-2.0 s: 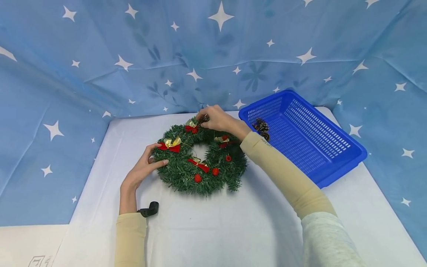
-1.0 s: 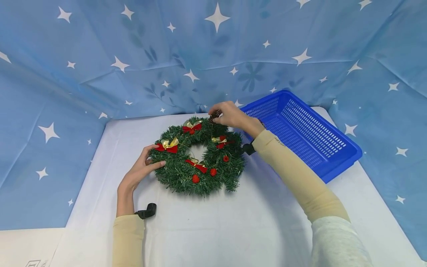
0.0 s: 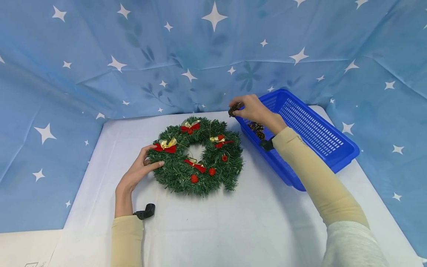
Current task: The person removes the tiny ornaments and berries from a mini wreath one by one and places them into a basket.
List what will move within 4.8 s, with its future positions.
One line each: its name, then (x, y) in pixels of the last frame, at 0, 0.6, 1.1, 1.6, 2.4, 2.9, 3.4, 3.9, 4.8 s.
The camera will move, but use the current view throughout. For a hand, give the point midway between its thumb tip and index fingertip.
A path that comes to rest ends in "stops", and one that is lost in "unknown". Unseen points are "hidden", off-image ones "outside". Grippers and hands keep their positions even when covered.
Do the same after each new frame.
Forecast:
small brown pine cone: (235, 110) (250, 109) (253, 113) (252, 116) (251, 120) stops
right hand: (234, 110) (250, 109) (253, 114) (253, 116) (258, 116) (261, 115) (261, 113) (257, 117) (242, 139)

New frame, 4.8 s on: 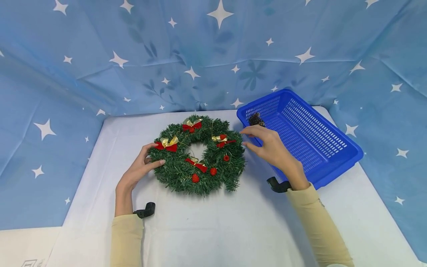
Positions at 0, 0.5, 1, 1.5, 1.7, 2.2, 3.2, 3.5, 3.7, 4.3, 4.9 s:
small red berry ornament: (226, 158) (226, 158) (226, 158) (226, 158) (226, 158) (229, 159) (236, 159) (239, 156) (241, 154) (249, 147) (259, 141)
right hand: (245, 139) (236, 151) (230, 158) (227, 160) (227, 160) (228, 164) (236, 162) (239, 159) (242, 156) (249, 150) (258, 144)

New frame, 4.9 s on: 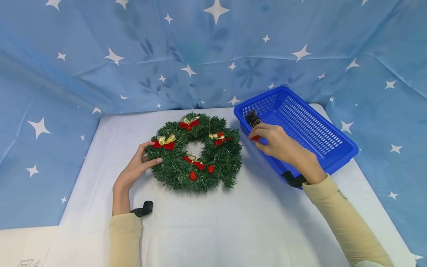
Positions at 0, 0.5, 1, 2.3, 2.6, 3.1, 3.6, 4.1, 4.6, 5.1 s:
small red berry ornament: (256, 138) (262, 131) (266, 126) (272, 122) (272, 123) (270, 126) (269, 129) (268, 133) stops
right hand: (255, 141) (263, 134) (267, 129) (271, 126) (271, 127) (270, 130) (270, 132) (273, 130) (273, 127) (269, 128)

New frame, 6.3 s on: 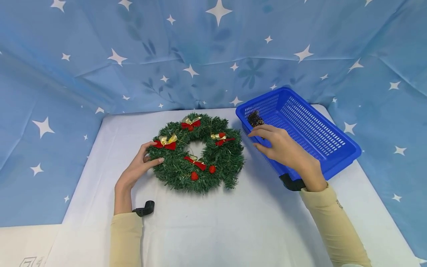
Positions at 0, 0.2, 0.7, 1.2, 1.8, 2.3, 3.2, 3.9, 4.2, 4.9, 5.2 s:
small red berry ornament: (212, 169) (212, 169) (212, 169) (212, 169) (212, 169) (212, 169) (212, 169) (219, 161) (224, 158) (242, 151) (249, 147)
right hand: (255, 141) (250, 141) (234, 148) (218, 159) (213, 167) (212, 170) (213, 173) (219, 164) (224, 160) (243, 155) (250, 150)

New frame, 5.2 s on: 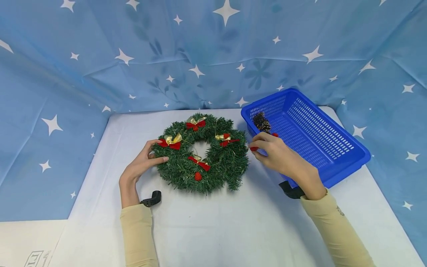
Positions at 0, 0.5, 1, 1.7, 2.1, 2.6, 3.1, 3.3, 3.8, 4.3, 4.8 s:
small red berry ornament: (254, 148) (266, 141) (277, 134) (280, 131) (279, 132) (278, 134) (277, 135) (277, 136) (277, 137) (277, 138) (277, 141)
right hand: (254, 152) (267, 145) (277, 138) (282, 133) (279, 135) (278, 137) (277, 140) (277, 140) (277, 141) (277, 141) (279, 136)

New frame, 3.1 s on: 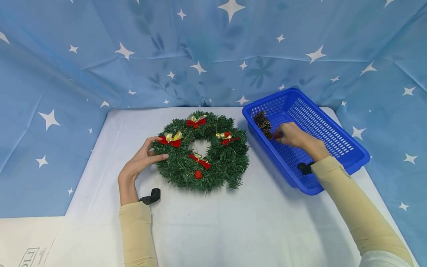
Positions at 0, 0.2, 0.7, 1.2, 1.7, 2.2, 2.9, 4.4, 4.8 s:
right hand: (278, 139) (278, 140) (278, 141) (278, 141) (280, 136) (276, 126) (257, 122) (229, 132) (227, 134)

